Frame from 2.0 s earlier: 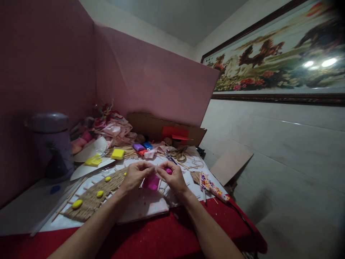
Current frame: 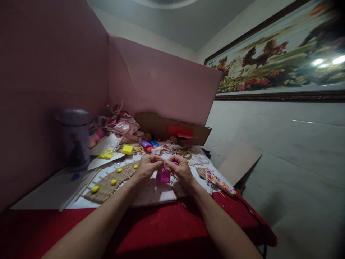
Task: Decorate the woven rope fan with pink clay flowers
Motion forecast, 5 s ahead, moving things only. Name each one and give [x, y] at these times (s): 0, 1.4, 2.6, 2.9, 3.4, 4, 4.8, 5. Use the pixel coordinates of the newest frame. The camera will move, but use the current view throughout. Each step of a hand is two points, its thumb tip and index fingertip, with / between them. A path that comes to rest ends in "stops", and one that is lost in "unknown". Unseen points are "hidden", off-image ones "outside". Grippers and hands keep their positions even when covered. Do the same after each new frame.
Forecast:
left hand: [166, 163]/[164, 162] [165, 160]/[161, 163] [163, 157]/[159, 161] stops
right hand: [165, 161]/[168, 165] [165, 162]/[167, 165] [167, 158]/[168, 162] [167, 159]/[169, 163] [168, 158]/[170, 161] [173, 153]/[171, 156] stops

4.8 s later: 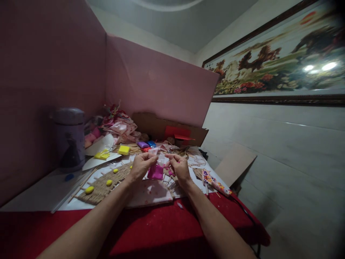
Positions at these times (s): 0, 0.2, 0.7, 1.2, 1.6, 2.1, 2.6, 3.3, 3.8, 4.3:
plastic bag of pink clay: [156, 170] [156, 171] [159, 173] [158, 172] [157, 172] [157, 170] [157, 171] [142, 153] [131, 144] [137, 153]
lump of pink clay: hidden hidden hidden [174, 164] [174, 164] [175, 163] hidden hidden [176, 154] [174, 153]
left hand: [161, 156]/[157, 161] [161, 157]/[157, 162] [162, 158]/[158, 162] [161, 157]/[158, 162] [162, 158]/[159, 163] [158, 153]/[158, 159] [160, 157]/[159, 161] [139, 149]/[140, 151] [130, 147]/[130, 144] [130, 145]/[130, 141]
right hand: [169, 154]/[165, 156] [168, 155]/[165, 157] [163, 158]/[166, 166] [163, 158]/[164, 165] [163, 158]/[164, 165] [163, 158]/[165, 165] [164, 158]/[166, 163] [182, 148]/[178, 159] [171, 152]/[173, 151] [169, 154]/[171, 149]

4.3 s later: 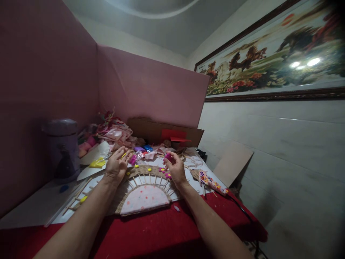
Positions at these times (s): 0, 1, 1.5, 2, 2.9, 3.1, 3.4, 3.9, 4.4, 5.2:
plastic bag of pink clay: [133, 159] [135, 153] hidden hidden [124, 151] stops
lump of pink clay: [169, 157] hidden hidden hidden [152, 167] [147, 164] [151, 165] [153, 166] [153, 165] [152, 168]
left hand: [125, 152]/[125, 148] [142, 149]/[141, 151] [139, 155]/[139, 156] unknown
right hand: [164, 158]/[166, 152] [162, 162]/[160, 159] [161, 162]/[159, 164] [162, 162]/[159, 165] [162, 162]/[164, 165] [171, 155]/[171, 161] [162, 162]/[159, 162] [156, 168]/[155, 166] [156, 168]/[155, 164] [154, 171]/[153, 169]

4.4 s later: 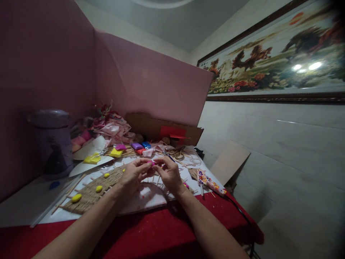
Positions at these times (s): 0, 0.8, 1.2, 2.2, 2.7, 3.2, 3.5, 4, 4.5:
lump of pink clay: [151, 163] [150, 167] [147, 172] [145, 175] [146, 176] [149, 169] [146, 175] [145, 175] [139, 171]
left hand: [154, 163]/[151, 162] [155, 167]/[151, 165] [155, 167]/[151, 167] [155, 164]/[151, 173] [155, 164]/[153, 172] [154, 161]/[152, 172] [155, 165]/[154, 171] [156, 164]/[153, 170] [146, 162]/[147, 161]
right hand: [154, 166]/[154, 163] [153, 169]/[151, 167] [152, 170]/[152, 171] [152, 167]/[153, 164] [154, 167]/[154, 168] [154, 166]/[154, 166] [152, 168]/[153, 165] [153, 167]/[153, 167] [159, 161]/[160, 161]

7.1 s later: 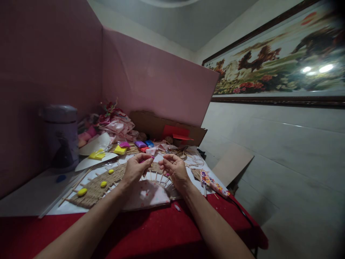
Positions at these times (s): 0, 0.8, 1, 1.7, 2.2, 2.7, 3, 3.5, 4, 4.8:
lump of pink clay: hidden hidden hidden [145, 172] [146, 170] [148, 171] [146, 172] [136, 162] stops
small pink clay petal: [160, 163] [160, 162] [158, 162] [161, 162] [161, 164] [156, 163] [156, 164] [156, 160] [154, 166] [154, 166]
left hand: [156, 158]/[154, 159] [157, 162]/[158, 162] [157, 158]/[154, 162] [156, 157]/[154, 163] [156, 155]/[152, 166] [156, 156]/[154, 167] [154, 155]/[155, 166] [136, 146]/[138, 156] [136, 149]/[138, 158] [136, 149]/[139, 158]
right hand: [163, 158]/[165, 157] [162, 161]/[163, 157] [162, 161]/[162, 158] [160, 161]/[161, 161] [161, 161]/[159, 161] [157, 165]/[155, 163] [156, 165]/[157, 165] [155, 161]/[156, 161] [154, 165]/[154, 165] [157, 164]/[153, 165]

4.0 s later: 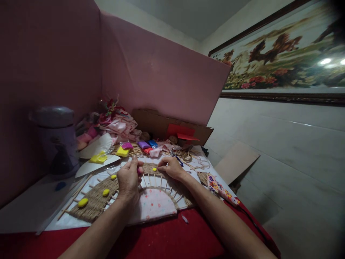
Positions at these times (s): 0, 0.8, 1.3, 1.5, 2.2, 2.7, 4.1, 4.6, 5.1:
lump of pink clay: [140, 170] [141, 171] [141, 171] [141, 171] [141, 171] [141, 172] [152, 171] [159, 170] [159, 172]
left hand: [139, 154]/[142, 163] [140, 155]/[143, 164] [139, 156]/[143, 164] [140, 156]/[143, 164] [140, 156]/[143, 164] [141, 157]/[143, 164] [157, 164]/[157, 165] [161, 167]/[159, 167] [160, 170]/[156, 168]
right hand: [158, 169]/[158, 168] [162, 168]/[157, 168] [162, 172]/[158, 171] [162, 171]/[159, 170] [163, 173]/[157, 172] [158, 170]/[157, 168] [160, 168]/[158, 164] [159, 172]/[157, 168] [159, 172]/[160, 173]

